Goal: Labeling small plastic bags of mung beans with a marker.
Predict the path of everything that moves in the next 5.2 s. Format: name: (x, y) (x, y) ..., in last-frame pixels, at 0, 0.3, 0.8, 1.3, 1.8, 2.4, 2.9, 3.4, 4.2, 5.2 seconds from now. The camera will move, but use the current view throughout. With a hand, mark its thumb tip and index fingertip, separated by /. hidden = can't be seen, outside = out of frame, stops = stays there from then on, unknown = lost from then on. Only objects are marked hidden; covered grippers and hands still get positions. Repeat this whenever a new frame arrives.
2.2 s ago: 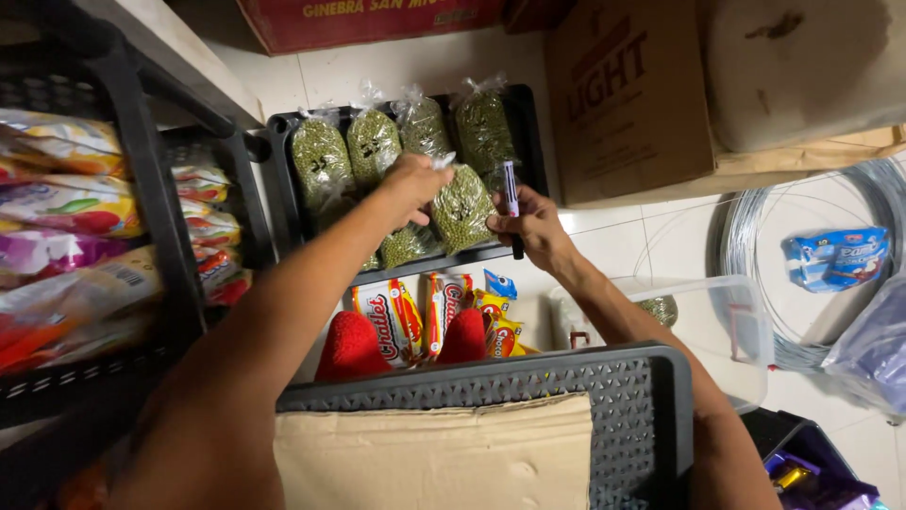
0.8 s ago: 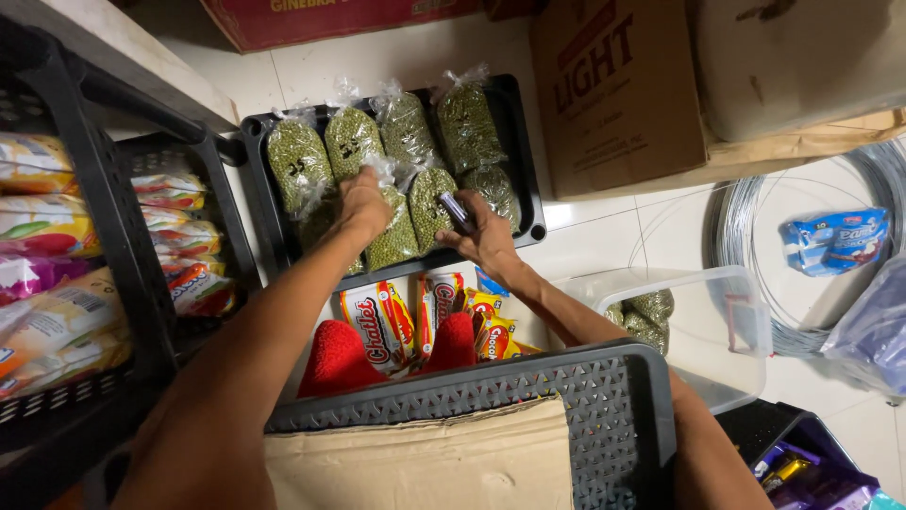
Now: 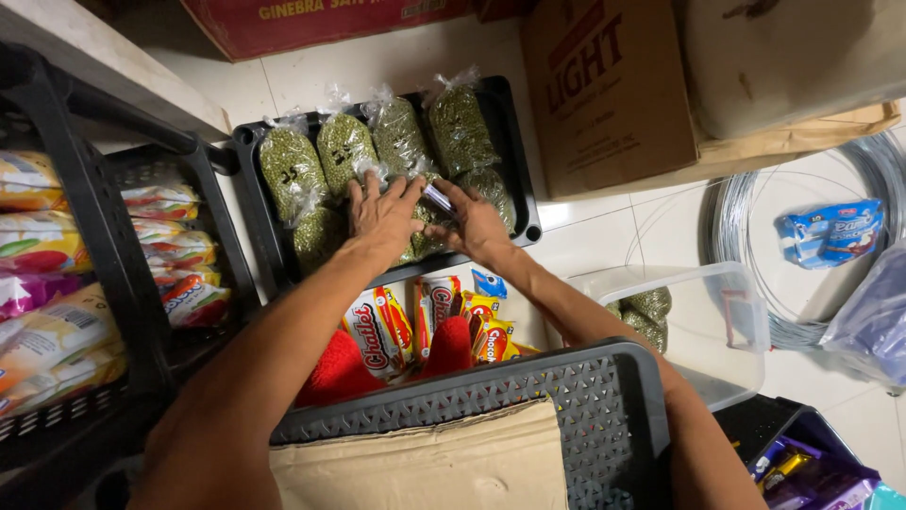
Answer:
small bag of mung beans: hidden hidden (615, 311) (615, 311) (615, 311) (632, 322) (634, 323) (807, 449) outside outside
lavender permanent marker: (437, 198) (443, 197) (521, 253) (589, 306) (637, 344) (644, 336) (650, 328) outside outside outside
left hand: (420, 225)/(421, 175) (417, 227)/(420, 178) (531, 256)/(516, 255) outside outside outside outside outside/(817, 469) outside outside
right hand: (430, 230)/(442, 176) (434, 229)/(441, 180) (505, 268)/(507, 262) (622, 382)/(613, 376) (626, 356)/(630, 355) (622, 350)/(637, 329) (642, 341)/(656, 343) outside/(874, 470) outside outside

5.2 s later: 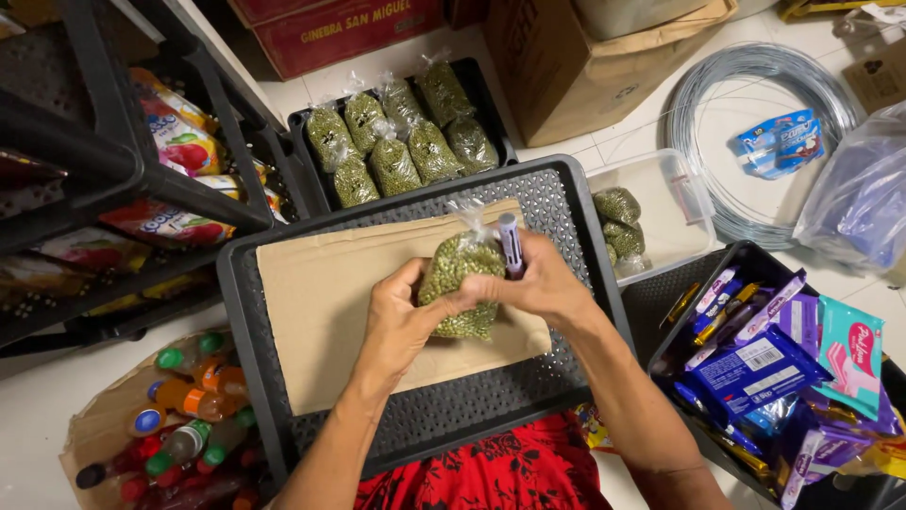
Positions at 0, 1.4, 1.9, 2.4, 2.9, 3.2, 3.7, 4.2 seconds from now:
small bag of mung beans: (463, 283) (447, 281) (446, 280) (442, 284) (442, 280) (443, 277) (422, 279) (422, 279)
lavender permanent marker: (511, 245) (488, 241) (485, 253) (472, 233) (504, 213) (525, 216) (512, 263) (513, 337)
black marker cap: hidden hidden hidden hidden (517, 275) (504, 269) (466, 305) (453, 363)
left hand: (468, 297)/(458, 282) (445, 293)/(443, 247) (450, 319)/(427, 243) (456, 309)/(434, 239) (468, 295)/(470, 245) (484, 308)/(457, 238) (480, 318)/(477, 289) (468, 377)/(455, 350)
right hand: (468, 277)/(464, 244) (457, 277)/(464, 230) (454, 307)/(458, 238) (448, 247)/(469, 265) (484, 213)/(483, 222) (538, 189)/(504, 205) (506, 269)/(498, 247) (490, 361)/(487, 342)

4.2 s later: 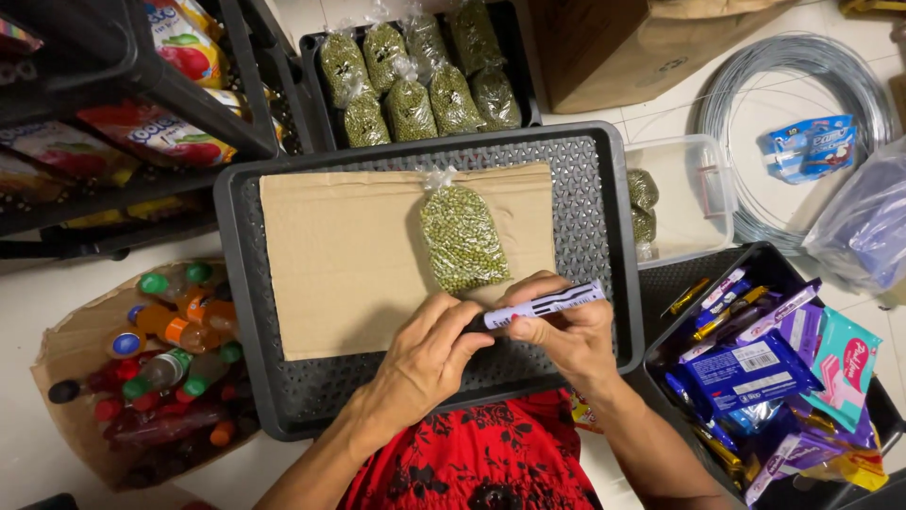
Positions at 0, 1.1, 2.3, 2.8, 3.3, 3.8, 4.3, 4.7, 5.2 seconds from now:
lavender permanent marker: (541, 305) (555, 253) (514, 269) (514, 270) (516, 279) (520, 278) (523, 270) stops
black marker cap: (474, 323) (395, 264) (408, 230) stops
left hand: (488, 339)/(478, 310) (425, 250)/(418, 235) (434, 212)/(421, 224) stops
right hand: (513, 326)/(512, 306) (531, 258)/(545, 240) (485, 265)/(501, 254) (485, 265)/(501, 254) (487, 274)/(505, 264) (490, 273)/(506, 263) (493, 263)/(512, 254) (495, 261)/(514, 252) (497, 268)/(513, 260)

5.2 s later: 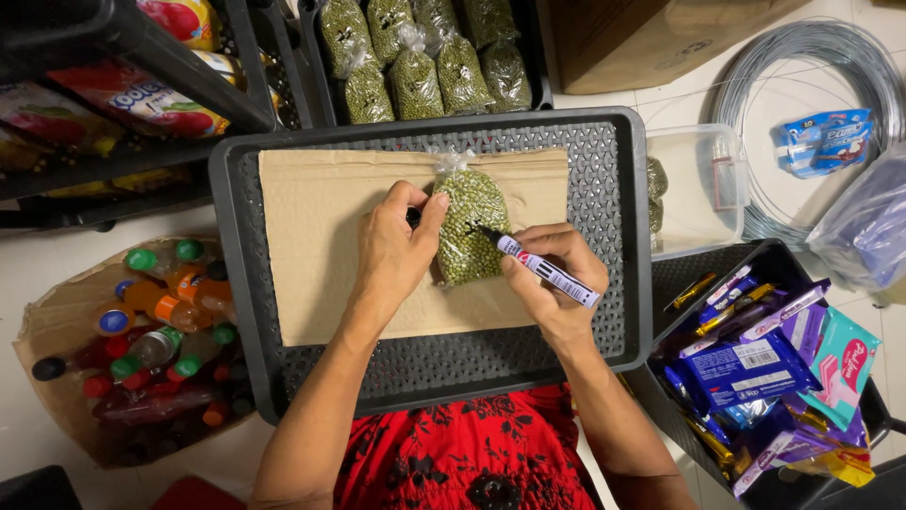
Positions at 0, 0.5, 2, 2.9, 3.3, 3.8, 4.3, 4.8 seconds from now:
small bag of mung beans: (469, 225) (481, 211) (481, 211) (484, 229) (483, 165) outside outside outside
lavender permanent marker: (542, 268) (559, 270) (548, 243) (529, 192) (521, 150) outside outside outside
black marker cap: (413, 215) (436, 236) hidden hidden hidden hidden hidden hidden
left hand: (443, 198)/(427, 208) (435, 247)/(451, 221) (467, 251)/(485, 193) (456, 182)/(451, 177) (453, 129)/(452, 126) outside outside outside
right hand: (510, 260)/(528, 252) (516, 266)/(541, 251) (495, 246)/(517, 233) (505, 209)/(506, 213) (495, 171)/(505, 168) outside outside outside

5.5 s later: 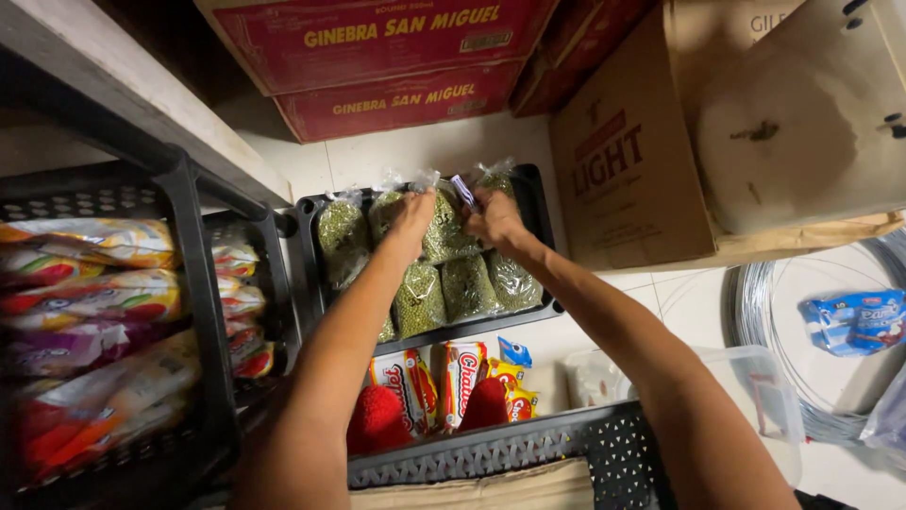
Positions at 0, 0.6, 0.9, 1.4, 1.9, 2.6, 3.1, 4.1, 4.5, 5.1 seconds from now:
lavender permanent marker: (464, 193) (462, 190) (454, 196) (460, 198) (468, 191) (686, 361) (785, 497) (615, 409) (697, 438) outside
left hand: (430, 187)/(426, 196) (414, 176)/(416, 185) (418, 171)/(419, 180) (423, 175)/(423, 193) (434, 156)/(428, 165) (579, 405)/(562, 336) outside outside outside outside
right hand: (471, 211)/(469, 206) (465, 218)/(458, 201) (465, 226)/(460, 205) (464, 226)/(451, 183) (488, 216)/(480, 203) (672, 371)/(657, 374) (745, 482)/(742, 478) (612, 435)/(616, 415) (664, 454)/(681, 438) outside

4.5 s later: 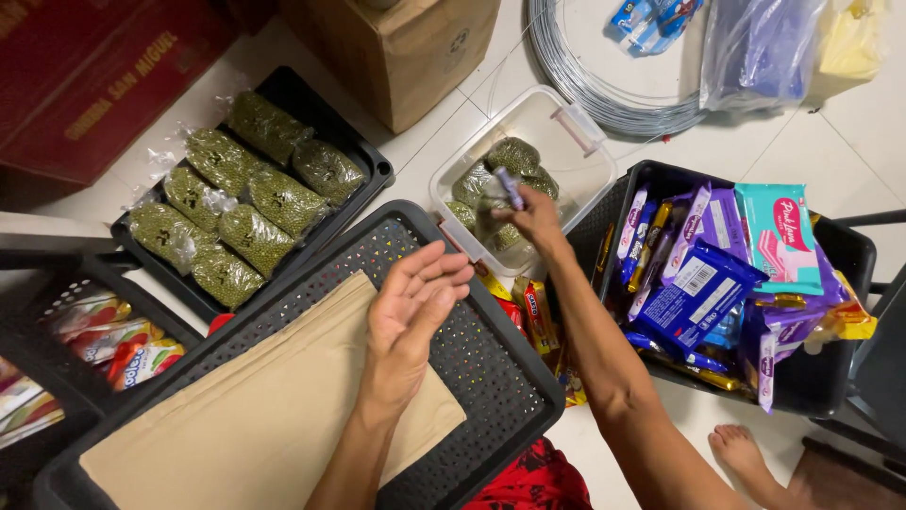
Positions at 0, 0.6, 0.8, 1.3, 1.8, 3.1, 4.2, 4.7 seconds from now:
small bag of mung beans: (500, 220) (529, 296) (467, 465) outside outside outside outside outside
lavender permanent marker: (510, 190) (589, 172) (574, 176) (410, 268) (346, 292) (281, 345) (262, 373) (261, 345)
left hand: (448, 291)/(442, 246) (546, 256)/(490, 172) (499, 268)/(477, 206) (364, 291)/(360, 265) (341, 397)/(300, 322) (252, 416)/(221, 361) (274, 478)/(167, 387) (305, 475)/(209, 405)
right hand: (492, 219)/(501, 198) (534, 201)/(562, 189) (533, 220)/(523, 177) (384, 335)/(388, 278) (319, 355)/(313, 315) (275, 424)/(253, 353) (250, 430)/(238, 374) (263, 416)/(253, 370)

